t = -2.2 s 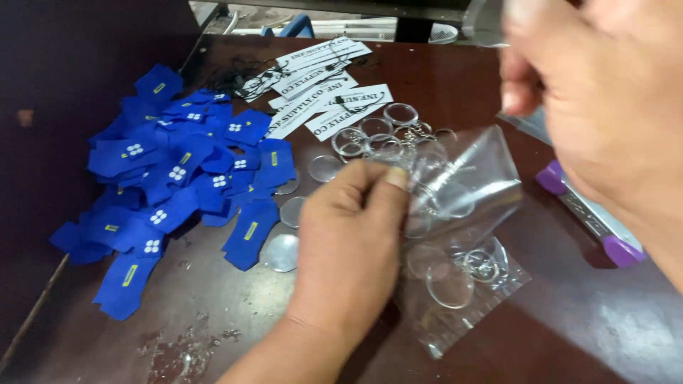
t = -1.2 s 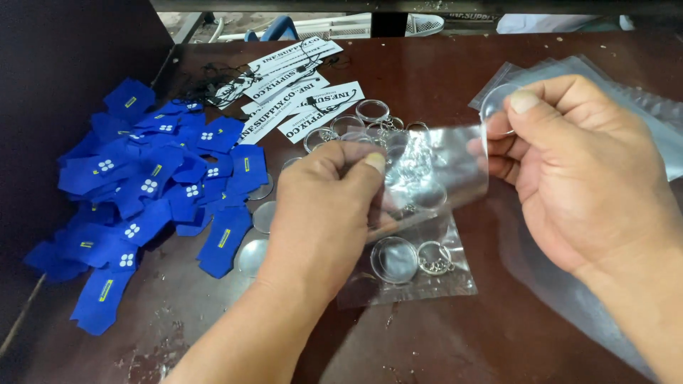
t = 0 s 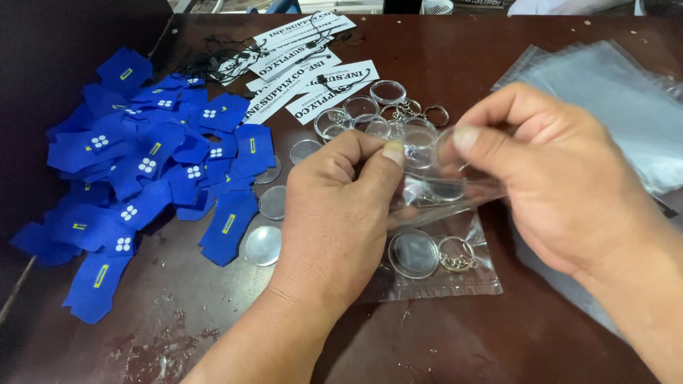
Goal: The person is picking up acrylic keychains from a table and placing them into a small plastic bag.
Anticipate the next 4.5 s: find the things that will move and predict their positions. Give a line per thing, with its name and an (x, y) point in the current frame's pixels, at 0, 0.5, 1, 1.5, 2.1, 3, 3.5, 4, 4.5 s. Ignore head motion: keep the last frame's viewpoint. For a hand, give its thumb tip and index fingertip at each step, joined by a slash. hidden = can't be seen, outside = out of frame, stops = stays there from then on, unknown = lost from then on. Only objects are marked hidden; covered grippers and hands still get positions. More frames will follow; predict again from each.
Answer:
clear plastic bag with a keychain inside: (432, 219) (439, 214) (437, 225) (439, 228) (443, 229) (444, 230) (443, 230) (436, 235) (440, 236)
clear round acrylic disc: (452, 151) (476, 102) (463, 150) (463, 149) (492, 127) (457, 168) (473, 157) (440, 182) (431, 178)
left hand: (399, 149)/(409, 169) (397, 151)/(407, 171) (404, 158)/(406, 184) (405, 157)/(412, 183) (411, 165)/(418, 190) (410, 164)/(415, 189) (411, 163)/(417, 185) (435, 174)/(423, 184) (423, 178)/(415, 184)
right hand: (455, 138)/(459, 136) (493, 78)/(500, 84) (470, 126)/(474, 144) (474, 129)/(478, 147) (498, 117)/(503, 132) (465, 146)/(462, 154) (481, 132)/(489, 149) (435, 164)/(442, 167) (442, 169)/(433, 155)

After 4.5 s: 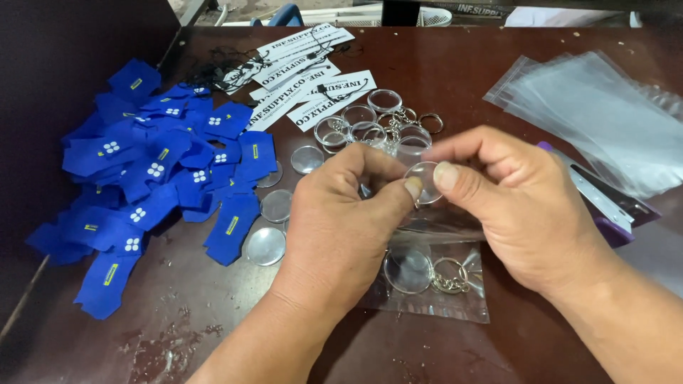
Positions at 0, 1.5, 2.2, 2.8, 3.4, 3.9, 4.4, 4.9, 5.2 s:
clear plastic bag with a keychain inside: (432, 237) (415, 187) (450, 248) (432, 213) (442, 225) (439, 221) (438, 224) (439, 230) (436, 234)
clear round acrylic disc: (424, 182) (438, 99) (479, 137) (485, 132) (492, 121) (462, 119) (469, 147) (475, 113) (442, 146)
left hand: (415, 182)/(407, 187) (378, 118)/(385, 130) (410, 184)/(415, 207) (403, 143)/(402, 170) (413, 138)/(411, 163) (403, 144)/(406, 156) (402, 143)/(409, 160) (407, 156)/(410, 176) (406, 159)/(405, 177)
right hand: (434, 174)/(425, 160) (444, 87)/(435, 78) (493, 127)/(478, 142) (497, 124)/(484, 132) (508, 111)/(491, 123) (478, 113)/(462, 113) (485, 137)/(467, 139) (493, 106)/(481, 113) (456, 136)/(434, 146)

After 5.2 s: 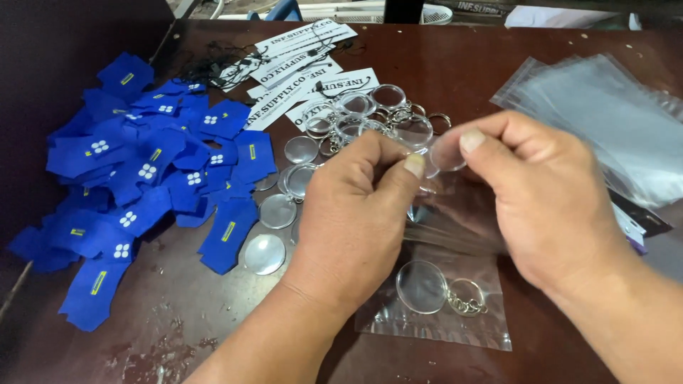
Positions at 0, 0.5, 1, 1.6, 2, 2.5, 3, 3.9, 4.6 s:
clear round acrylic disc: (449, 150) (443, 166) (451, 144) (446, 158) (484, 131) (482, 139) (479, 145) (486, 135) (489, 136)
left hand: (413, 164)/(412, 183) (413, 165)/(417, 182) (418, 164)/(425, 183) (414, 162)/(412, 184) (411, 163)/(412, 182) (412, 162)/(416, 183) (420, 172)/(427, 185) (419, 165)/(428, 177) (419, 161)/(427, 174)
right hand: (464, 140)/(441, 151) (453, 153)/(437, 143) (465, 133)/(443, 142) (456, 145)/(442, 140) (499, 121)/(492, 122) (495, 140)/(488, 140) (491, 146)/(484, 150) (494, 139)/(486, 142) (502, 134)/(492, 144)

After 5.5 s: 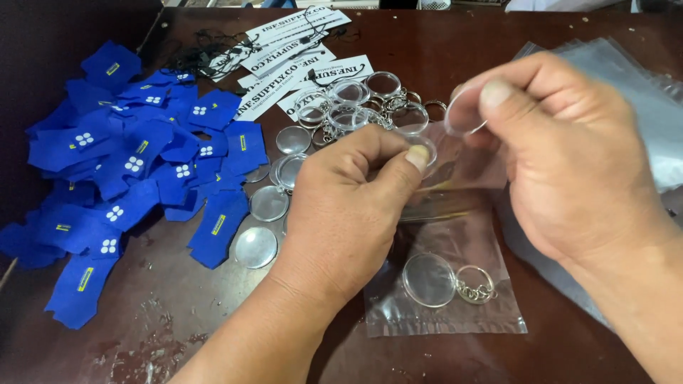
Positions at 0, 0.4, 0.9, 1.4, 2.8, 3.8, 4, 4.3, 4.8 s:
clear round acrylic disc: (466, 111) (450, 143) (469, 133) (440, 168) (472, 130) (469, 127) (458, 138) (471, 120) (456, 134)
right hand: (484, 92)/(467, 102) (464, 129)/(450, 126) (481, 121)/(470, 119) (450, 144)/(433, 148) (482, 117)/(476, 124) (482, 119)/(485, 123) (469, 130)/(468, 123) (482, 121)/(483, 124) (466, 132)/(466, 131)

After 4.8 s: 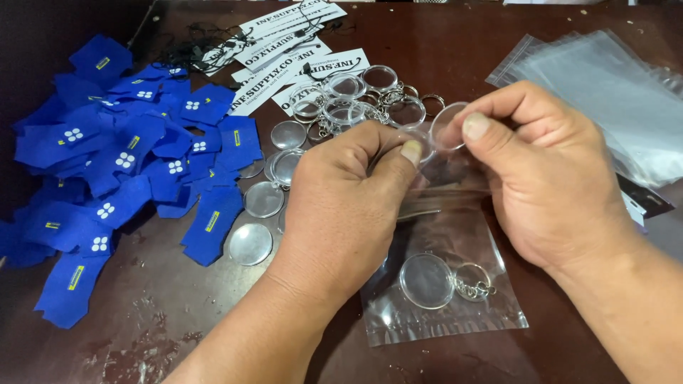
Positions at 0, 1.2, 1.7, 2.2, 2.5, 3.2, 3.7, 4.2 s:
clear plastic bag with a keychain inside: (444, 226) (444, 226) (441, 223) (441, 213) (439, 211) (433, 213) stops
clear round acrylic disc: (451, 126) (420, 165) (432, 155) (451, 128) (459, 122) (482, 127) (480, 60) (439, 131)
left hand: (411, 150)/(423, 170) (418, 157)/(420, 151) (415, 150)/(415, 144) (415, 148)/(410, 153) (412, 140)/(408, 157) (402, 139)/(404, 160) stops
right hand: (462, 124)/(462, 122) (429, 164)/(426, 117) (430, 166)/(439, 93) (445, 139)/(465, 62) (446, 131)/(454, 95) (482, 118)/(475, 119) (483, 42)/(479, 41) (438, 132)/(437, 121)

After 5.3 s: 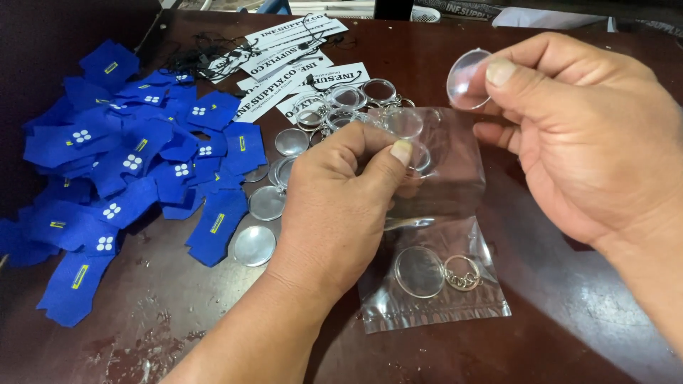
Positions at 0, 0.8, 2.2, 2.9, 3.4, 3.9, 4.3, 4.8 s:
clear plastic bag with a keychain inside: (432, 217) (436, 214) (446, 217) stops
clear round acrylic disc: (471, 79) (436, 142) (433, 156) (420, 153) stops
right hand: (484, 73)/(480, 80) (446, 133)/(437, 136) (448, 148)/(442, 151) (641, 133)/(558, 255) (511, 185)/(511, 207) (544, 168)/(546, 210) (547, 167)/(551, 211) (515, 200)/(508, 209)

